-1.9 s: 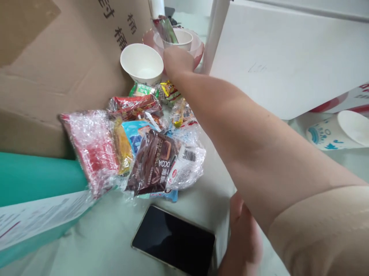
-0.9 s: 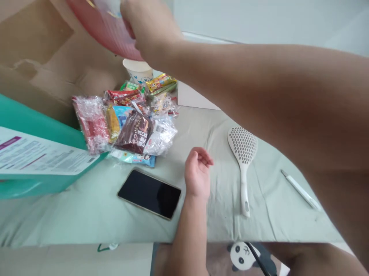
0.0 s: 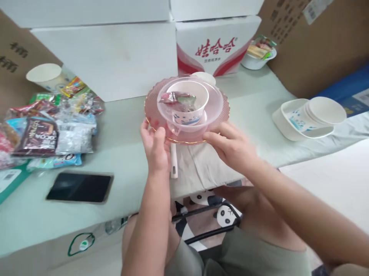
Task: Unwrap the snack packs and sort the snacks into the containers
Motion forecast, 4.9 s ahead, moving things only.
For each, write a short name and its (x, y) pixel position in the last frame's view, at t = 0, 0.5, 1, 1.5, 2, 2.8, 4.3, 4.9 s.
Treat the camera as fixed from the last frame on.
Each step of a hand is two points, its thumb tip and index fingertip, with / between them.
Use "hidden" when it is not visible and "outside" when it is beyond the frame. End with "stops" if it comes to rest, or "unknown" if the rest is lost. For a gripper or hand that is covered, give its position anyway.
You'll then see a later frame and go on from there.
pink scalloped plastic bowl: (187, 119) (248, 100) (262, 109) (255, 104) (243, 84) (260, 103) (251, 103) (251, 103)
clear plastic bowl: (190, 109) (264, 92) (283, 97) (283, 97) (283, 97) (283, 97) (262, 73) (271, 47)
white paper cup with blue print: (187, 103) (270, 91) (282, 89) (263, 93) outside (336, 107) stops
bundle of red and green snack bars: (179, 100) (269, 85) (275, 90) (259, 92) (367, 78) (318, 70) hidden (265, 116)
clear plastic wrap: (179, 100) (269, 85) (275, 90) (259, 92) (366, 80) (317, 71) hidden (265, 116)
left hand: (161, 127)/(152, 118) (240, 102)/(228, 92) (271, 102)/(280, 81) (250, 99)/(257, 94) (343, 77)/(350, 76) (303, 71)/(316, 61) (249, 80)/(246, 90) (256, 60)/(251, 68)
right hand: (213, 139)/(200, 142) (262, 122)/(258, 112) (264, 122)/(264, 114) (262, 120)/(262, 112) (262, 119)/(266, 111) (262, 121)/(264, 109) unknown

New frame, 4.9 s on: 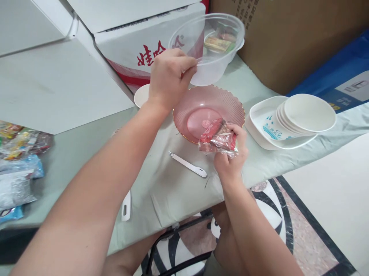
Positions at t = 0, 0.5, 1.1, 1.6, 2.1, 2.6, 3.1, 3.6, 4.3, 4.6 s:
pink scalloped plastic bowl: (208, 113) (208, 113) (208, 113) (208, 113) (208, 113) (208, 113) (208, 113) (208, 113) (201, 123) (197, 109)
clear plastic bowl: (208, 49) outside (352, 100) hidden hidden hidden hidden hidden hidden hidden
bundle of red and green snack bars: (220, 138) (226, 149) (223, 136) (136, 182) (111, 187) (127, 175) (126, 178) (140, 178) (141, 179) (144, 176)
clear plastic wrap: (220, 138) (221, 137) (223, 136) (136, 182) (111, 187) (128, 182) (127, 180) (140, 178) (141, 179) (144, 176)
left hand: (196, 68)/(197, 76) (319, 89)/(307, 104) (175, 91)/(180, 83) (113, 193)/(131, 175) (99, 180)/(127, 173) (118, 169)/(134, 161) (118, 172)/(132, 162) (140, 198)/(133, 156) (146, 193)/(143, 171) (148, 189)/(146, 168)
right hand: (220, 146)/(225, 128) (218, 147)/(220, 134) (222, 142)/(232, 124) (135, 193)/(123, 186) (137, 184)/(124, 180) (138, 188)/(139, 167) (137, 195)/(136, 195) (143, 185)/(143, 163) (220, 146)/(220, 149) (214, 143)/(213, 136)

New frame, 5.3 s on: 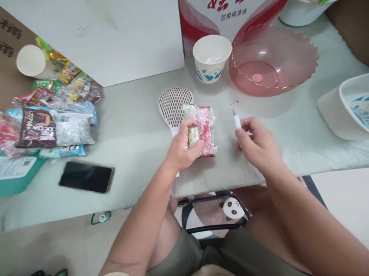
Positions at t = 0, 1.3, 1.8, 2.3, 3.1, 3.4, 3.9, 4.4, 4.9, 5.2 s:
bundle of red and green snack bars: (199, 130) (179, 120) (172, 120) (182, 122) (196, 140) (202, 149) (207, 148) (209, 148) (209, 143) (211, 150)
clear plastic wrap: (199, 130) (180, 120) (171, 118) (181, 120) (191, 150) (195, 164) (215, 141) (209, 146) (207, 137) (210, 149)
white utility knife: (238, 125) (203, 168) (196, 161) (233, 123) (246, 132) stops
left hand: (199, 142)/(197, 127) (184, 137)/(184, 128) (169, 119)/(165, 115) (176, 121)/(179, 116) unknown
right hand: (235, 131)/(236, 132) (191, 159)/(195, 167) (191, 164)/(194, 172) (236, 130)/(235, 124) (202, 173)/(200, 171) (218, 142)/(217, 138) (246, 121)/(246, 127) (209, 142)/(209, 137) (210, 140)/(211, 137) (212, 137)/(209, 137)

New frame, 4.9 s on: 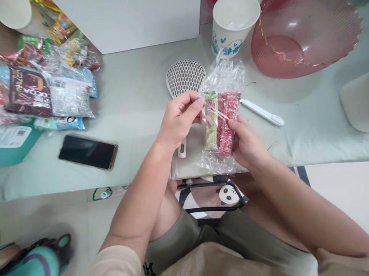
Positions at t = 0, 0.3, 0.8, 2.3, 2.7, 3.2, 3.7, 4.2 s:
bundle of red and green snack bars: (221, 123) (222, 131) (225, 110) (210, 111) (218, 102) (217, 106) (231, 106) (238, 105)
clear plastic wrap: (221, 115) (224, 127) (234, 98) (216, 106) (215, 77) (213, 79) (215, 109) (219, 108)
left hand: (205, 99)/(204, 109) (215, 98)/(217, 99) (234, 118)/(228, 102) (222, 116)/(212, 97) (234, 117)/(222, 96) (216, 115)/(219, 96) (214, 109)/(206, 95) (224, 117)/(211, 125)

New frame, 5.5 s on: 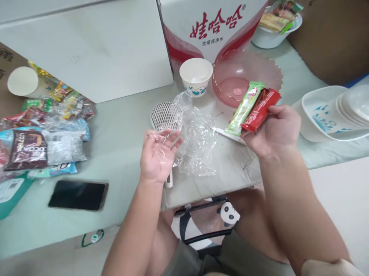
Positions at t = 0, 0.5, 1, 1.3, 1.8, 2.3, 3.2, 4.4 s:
bundle of red and green snack bars: (254, 109) (256, 82) (256, 92) stops
clear plastic wrap: (190, 138) (198, 136) (200, 139) (200, 142) (185, 188) (191, 176) (193, 184) (198, 157)
left hand: (154, 132)/(157, 142) (167, 137)/(170, 146) (172, 140)/(173, 149) (175, 139)/(174, 149) (161, 148)/(162, 154) (161, 146)/(159, 147) (186, 151)/(188, 152) (156, 142)/(157, 141)
right hand: (264, 106)/(259, 102) (297, 78)/(277, 79) (288, 95)/(277, 91) (283, 102)/(289, 99) (195, 178)/(187, 143) (207, 146)/(201, 149) (190, 163)/(189, 144) (232, 121)/(224, 131)

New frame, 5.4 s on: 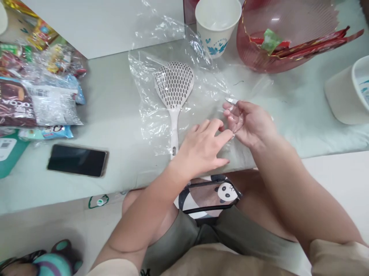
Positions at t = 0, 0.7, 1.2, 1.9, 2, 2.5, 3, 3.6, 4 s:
clear plastic wrap: (184, 88) (198, 97) (212, 115) (249, 124) (256, 127) (187, 111) (189, 120) (188, 116) (190, 121)
left hand: (225, 156)/(224, 141) (216, 154)/(207, 157) (176, 102)/(163, 104) (191, 108)/(190, 95) (201, 113)/(202, 106) (156, 94)/(153, 101) (147, 111)/(143, 107) (142, 112)/(141, 109) (137, 104)/(146, 110)
right hand: (236, 102)/(238, 103) (248, 92)/(254, 102) (256, 90)/(259, 97) (269, 85)/(257, 108) (269, 87)/(258, 109) (231, 94)/(221, 110) (226, 108)/(225, 108) (231, 116)/(226, 123) (235, 99)/(227, 122)

